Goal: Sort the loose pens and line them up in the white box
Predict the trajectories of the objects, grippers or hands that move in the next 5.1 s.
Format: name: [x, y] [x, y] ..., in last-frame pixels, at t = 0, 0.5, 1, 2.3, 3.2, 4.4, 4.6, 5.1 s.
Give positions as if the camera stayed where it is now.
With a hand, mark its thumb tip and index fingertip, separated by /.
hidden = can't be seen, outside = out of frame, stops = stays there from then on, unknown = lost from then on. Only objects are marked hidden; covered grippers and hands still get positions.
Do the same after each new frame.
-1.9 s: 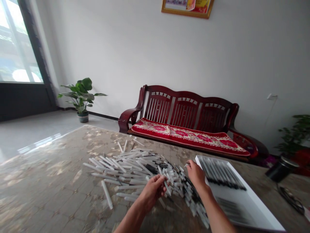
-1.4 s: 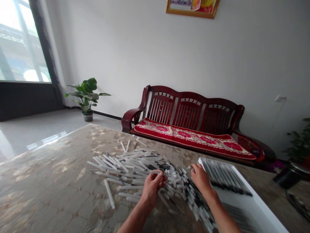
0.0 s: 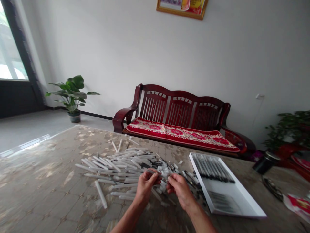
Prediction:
translucent pen: [159, 177] [167, 178] [217, 187] hidden hidden hidden hidden hidden
translucent pen: hidden hidden hidden hidden [147, 166] [159, 167] [155, 168] [149, 169]
left hand: [159, 174]/[157, 174] [167, 182]/[164, 175] [152, 168]/[151, 166] [139, 165]/[142, 165] [149, 167]/[150, 165] [160, 179]/[163, 170] [159, 173]/[157, 169] [152, 165]/[149, 168]
right hand: [167, 177]/[166, 180] [175, 181]/[171, 179] [227, 191]/[222, 188] [152, 160]/[151, 159] [157, 170]/[151, 169] [192, 184]/[189, 179] [192, 184]/[190, 182] [181, 174]/[179, 175]

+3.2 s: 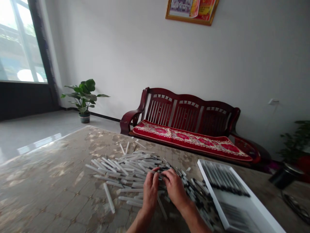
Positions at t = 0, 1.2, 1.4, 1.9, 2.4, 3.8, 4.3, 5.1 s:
translucent pen: [155, 172] [167, 172] [164, 173] [157, 174] [157, 175] [158, 173] stops
black pen refill: hidden hidden hidden [190, 181] [176, 183] hidden hidden hidden
left hand: [158, 172]/[158, 170] [169, 186]/[172, 176] [168, 179]/[166, 175] [160, 171]/[158, 173] [160, 171]/[157, 173] stops
right hand: [165, 176]/[160, 175] [202, 194]/[198, 188] [202, 194]/[199, 191] [191, 182]/[188, 183] [181, 186]/[178, 187] [198, 175]/[192, 175] [175, 173]/[174, 172] [170, 174]/[170, 174]

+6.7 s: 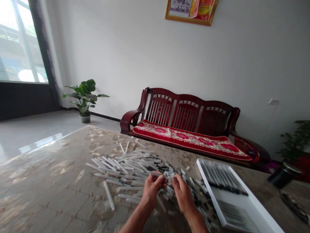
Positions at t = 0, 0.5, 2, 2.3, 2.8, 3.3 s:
right hand: [172, 178]/[171, 185] [173, 174]/[172, 188] [179, 178]/[180, 178] [177, 176]/[177, 175] [174, 177]/[176, 176] [175, 178]/[175, 179]

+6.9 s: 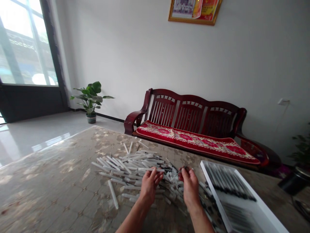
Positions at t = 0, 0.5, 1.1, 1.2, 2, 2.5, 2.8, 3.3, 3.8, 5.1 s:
translucent pen: [153, 171] [152, 170] [154, 170] [155, 170] [166, 178] [155, 173] [155, 171] [156, 171] [159, 174] [165, 180]
black pen refill: [181, 170] [177, 170] [170, 172] [169, 172] hidden hidden hidden hidden hidden hidden
left hand: [157, 168]/[155, 170] [157, 167]/[155, 169] [158, 168]/[157, 170] [159, 167]/[157, 170] [170, 177]/[167, 177] [160, 172]/[159, 171] [161, 171]/[159, 171] [161, 170]/[158, 171] [162, 171]/[159, 172] [166, 175]/[161, 175]
right hand: [182, 168]/[181, 168] [183, 169]/[181, 168] [175, 176]/[170, 174] [176, 176]/[171, 174] [182, 158]/[177, 154] [203, 183]/[200, 183] [207, 193]/[204, 192] [203, 188]/[200, 188] [176, 179]/[176, 177] [174, 181]/[173, 179]

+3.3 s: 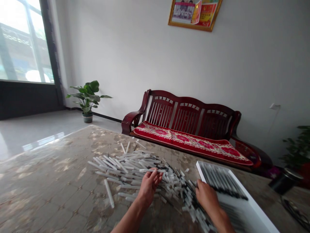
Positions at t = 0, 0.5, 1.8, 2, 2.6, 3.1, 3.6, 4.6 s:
translucent pen: [153, 170] [155, 173] [162, 179] [162, 181] [162, 178] [162, 177] [163, 178] [163, 180]
left hand: [157, 169]/[155, 170] [159, 170]/[155, 171] [162, 174]/[158, 174] [163, 174]/[158, 175] [161, 175]/[158, 174] [162, 175]/[160, 175] [163, 175]/[160, 175] [165, 177]/[162, 177]
right hand: [198, 187]/[195, 187] [172, 178]/[172, 176] [170, 180]/[169, 178] [169, 181]/[168, 179] [169, 179]/[168, 179] [169, 178]/[166, 184] [172, 177]/[168, 184] [171, 178]/[167, 187]

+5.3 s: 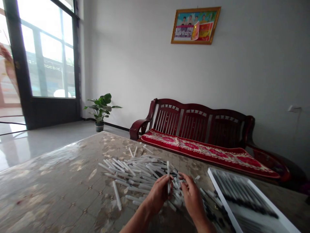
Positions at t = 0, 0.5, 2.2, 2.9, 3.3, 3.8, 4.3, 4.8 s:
translucent pen: [169, 177] [176, 186] hidden hidden hidden hidden hidden hidden
translucent pen barrel: hidden hidden hidden [171, 184] [161, 180] [163, 182] [164, 181] [167, 185]
left hand: [171, 176]/[173, 180] [175, 179]/[177, 190] [145, 166]/[150, 172] [174, 180]/[173, 184] [164, 172]/[164, 176] [167, 174]/[164, 177] [167, 174]/[164, 176] [173, 178]/[169, 180]
right hand: [183, 180]/[178, 175] [193, 183]/[184, 177] [166, 201]/[164, 201] [182, 192]/[178, 188] [183, 208]/[181, 209] [190, 196]/[187, 197] stops

